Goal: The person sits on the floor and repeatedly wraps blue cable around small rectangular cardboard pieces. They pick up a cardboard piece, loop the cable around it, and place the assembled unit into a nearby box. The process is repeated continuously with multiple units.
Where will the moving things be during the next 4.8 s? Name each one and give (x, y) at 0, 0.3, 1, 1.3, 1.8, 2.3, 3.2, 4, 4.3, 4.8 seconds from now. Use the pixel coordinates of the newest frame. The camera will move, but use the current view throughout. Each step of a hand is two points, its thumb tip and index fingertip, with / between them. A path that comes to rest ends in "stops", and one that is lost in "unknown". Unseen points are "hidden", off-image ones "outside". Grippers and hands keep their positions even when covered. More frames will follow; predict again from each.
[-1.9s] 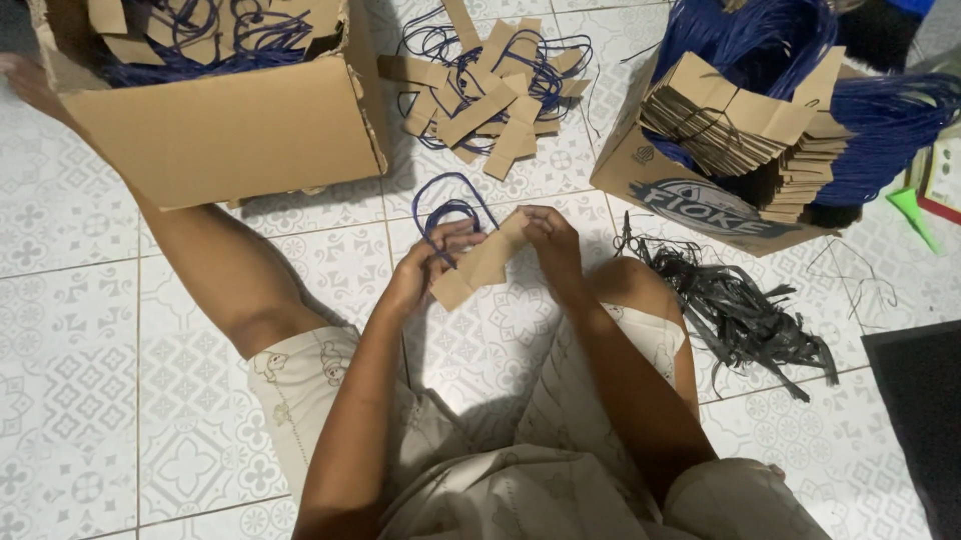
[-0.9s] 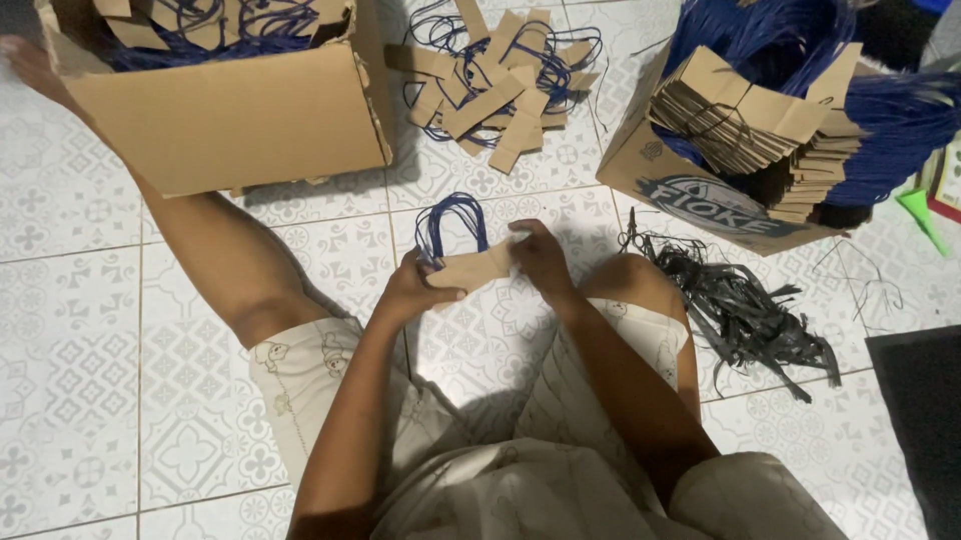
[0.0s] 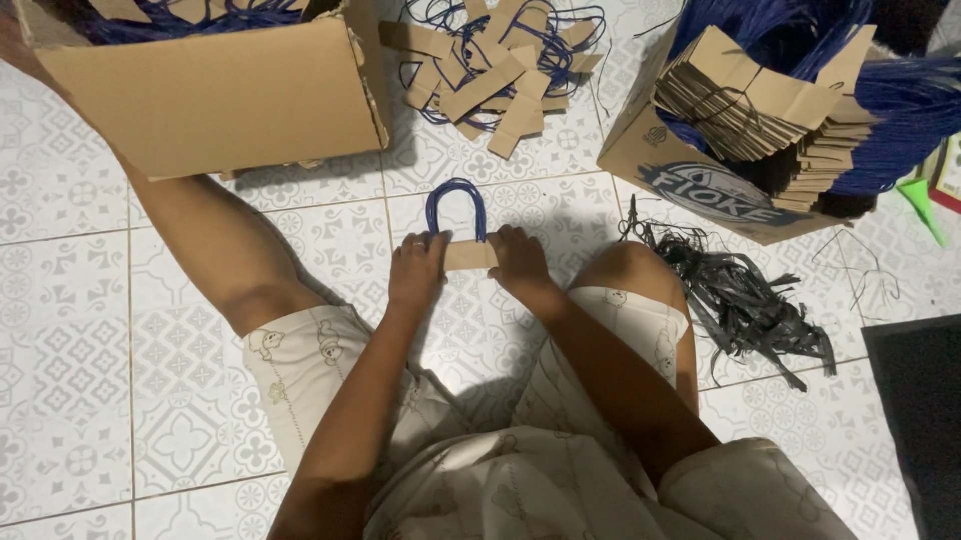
left hand: (442, 278)/(445, 234) (438, 264)/(450, 246) (442, 270)/(447, 246) (442, 273)/(446, 244) (436, 273)/(443, 237) (433, 274)/(442, 245) (428, 293)/(395, 235) (425, 282)/(419, 247) stops
right hand: (492, 273)/(488, 240) (493, 273)/(489, 244) (492, 273)/(490, 245) (494, 272)/(490, 243) (492, 279)/(504, 231) (493, 269)/(486, 240) (498, 277)/(506, 231) (500, 275)/(490, 244) stops

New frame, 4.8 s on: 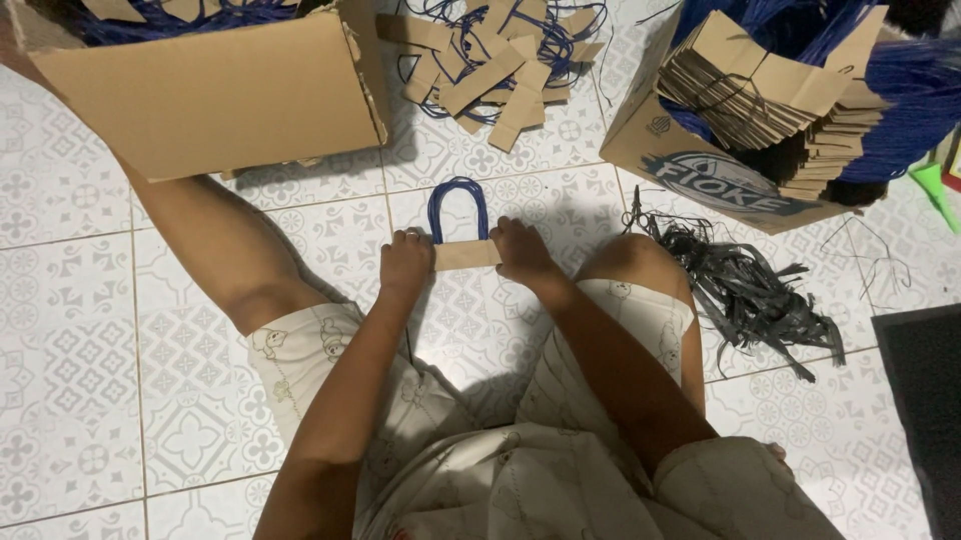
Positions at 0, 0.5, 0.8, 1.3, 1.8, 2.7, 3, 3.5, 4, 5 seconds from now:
stack of cardboard strips with blue cord loops: (464, 245) (461, 254) (459, 254) (466, 260) (466, 267) (467, 271) (468, 271) (470, 273) (470, 270) (460, 266)
left hand: (426, 269)/(420, 243) (484, 302)/(472, 258) (485, 303)/(472, 258) (497, 288)/(488, 251) (496, 295)/(495, 262) (495, 301)/(500, 264) (495, 298)/(499, 264) (498, 299)/(504, 263) (498, 299)/(506, 261) (437, 301)/(428, 263)
right hand: (500, 266)/(492, 239) (499, 298)/(490, 262) (494, 299)/(485, 259) (472, 228)/(493, 219) (474, 225)/(481, 205) (447, 223)/(447, 226) (456, 221)/(458, 222) (474, 216)/(479, 210) (475, 218)/(489, 198) (493, 293)/(490, 261)

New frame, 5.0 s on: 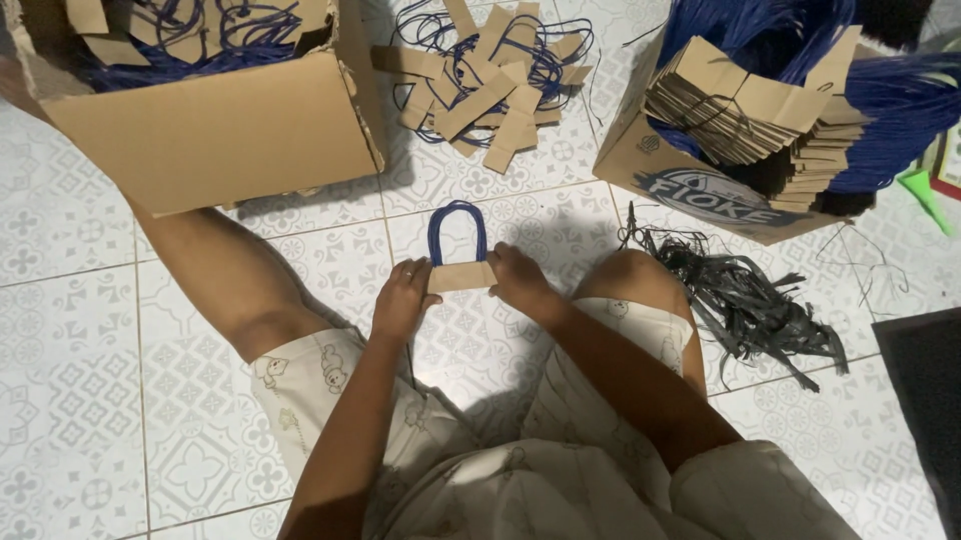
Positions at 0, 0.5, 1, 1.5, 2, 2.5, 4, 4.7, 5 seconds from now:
left hand: (440, 300)/(430, 263) (442, 299)/(424, 255) (437, 299)/(428, 256) (434, 298)/(429, 261) (436, 294)/(436, 257) (450, 300)/(441, 248) (437, 297)/(430, 262) (455, 294)/(429, 245) (451, 266)/(431, 245)
right hand: (494, 290)/(490, 260) (496, 293)/(510, 247) (499, 291)/(505, 234) (505, 284)/(492, 258) (503, 287)/(494, 262) (495, 296)/(495, 248) (501, 295)/(494, 259) (513, 177)/(532, 170) (513, 137)/(542, 145)

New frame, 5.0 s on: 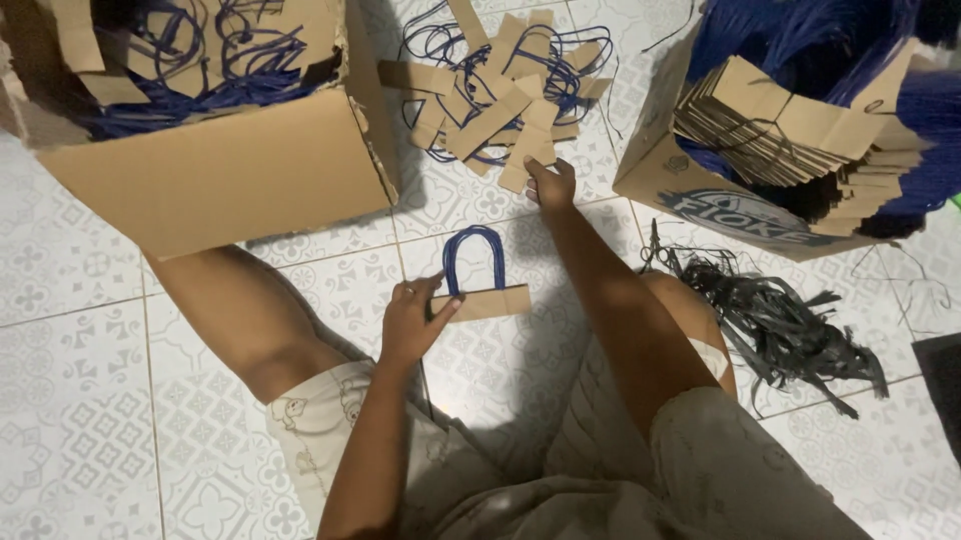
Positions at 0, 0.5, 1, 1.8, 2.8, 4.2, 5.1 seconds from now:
cardboard strip with blue cord loop: (530, 147) (577, 121) (524, 251) (435, 307) (466, 297) (476, 333) (485, 347)
left hand: (463, 302)/(442, 278) (456, 296)/(439, 274) (515, 299)/(495, 269) (369, 300)/(420, 256) (427, 296)/(430, 281) (459, 322)/(452, 307) (481, 345)/(480, 328)
right hand: (524, 155)/(553, 161) (576, 134)/(589, 131) (526, 260)/(537, 252) (502, 304)/(486, 308) (505, 312)/(504, 279) (507, 276)/(495, 274) (515, 257)/(503, 264)

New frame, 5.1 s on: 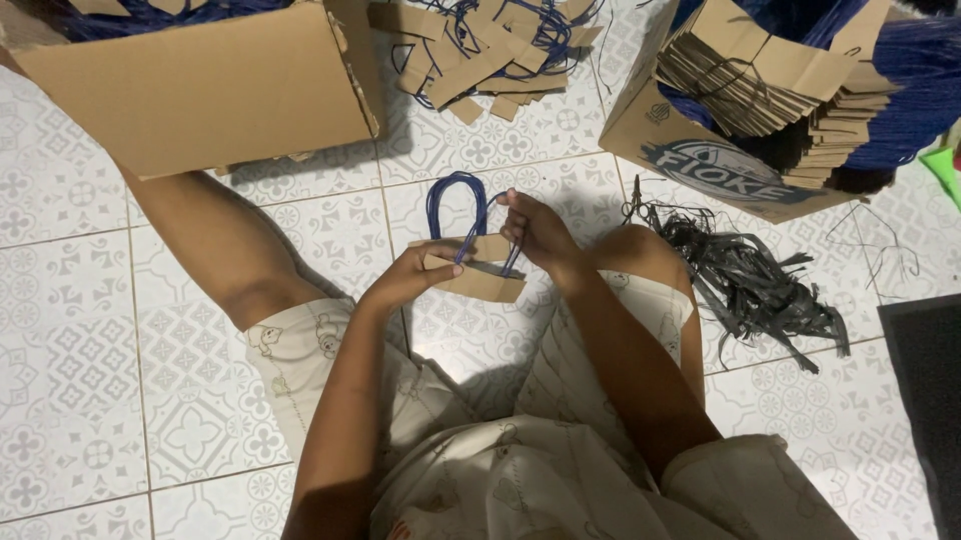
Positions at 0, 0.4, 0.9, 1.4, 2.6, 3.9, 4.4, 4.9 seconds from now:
cardboard strip with blue cord loop: (476, 273) (474, 270) (465, 264) (468, 273) (453, 228) hidden hidden hidden
left hand: (472, 267)/(472, 254) (464, 262)/(463, 250) (450, 263)/(452, 250) (456, 271)/(457, 260) (436, 227)/(431, 217) (447, 267)/(443, 219) (446, 269)/(450, 228) (444, 263)/(451, 229)
right hand: (509, 192)/(497, 201) (511, 190)/(494, 196) (506, 201)/(496, 198) (500, 201)/(498, 205) (479, 247)/(485, 211) (499, 268)/(496, 232) stops

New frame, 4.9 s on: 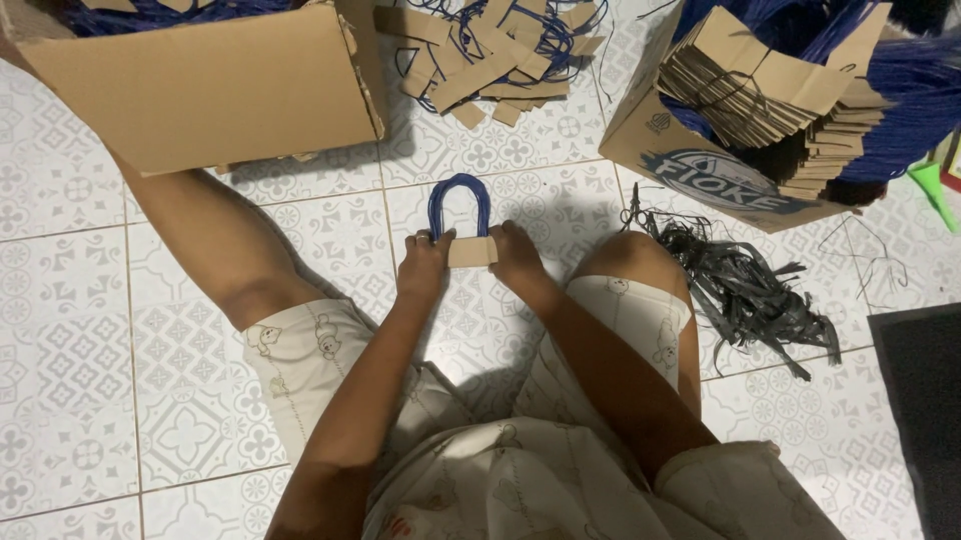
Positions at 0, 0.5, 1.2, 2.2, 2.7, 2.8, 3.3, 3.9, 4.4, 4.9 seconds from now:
cardboard strip with blue cord loop: (471, 81) (471, 81) (471, 81) (471, 81) (471, 81) (471, 81) (504, 57) (513, 63) (498, 83) (432, 236)
left hand: (441, 267)/(450, 233) (438, 266)/(448, 229) (421, 268)/(435, 217) (448, 272)/(432, 218) (423, 241)/(417, 216) (428, 238)/(425, 217) (428, 244)/(428, 230) (426, 242)/(432, 231) (446, 238)/(442, 214) (439, 222)/(435, 214)
right hand: (493, 269)/(491, 235) (490, 271)/(497, 228) (499, 265)/(494, 239) (490, 236)/(512, 206) (493, 163)/(505, 131) (493, 154)/(500, 117) (489, 142)/(474, 114) (511, 112)/(524, 84) (508, 155)/(512, 113) (467, 266)/(455, 225)

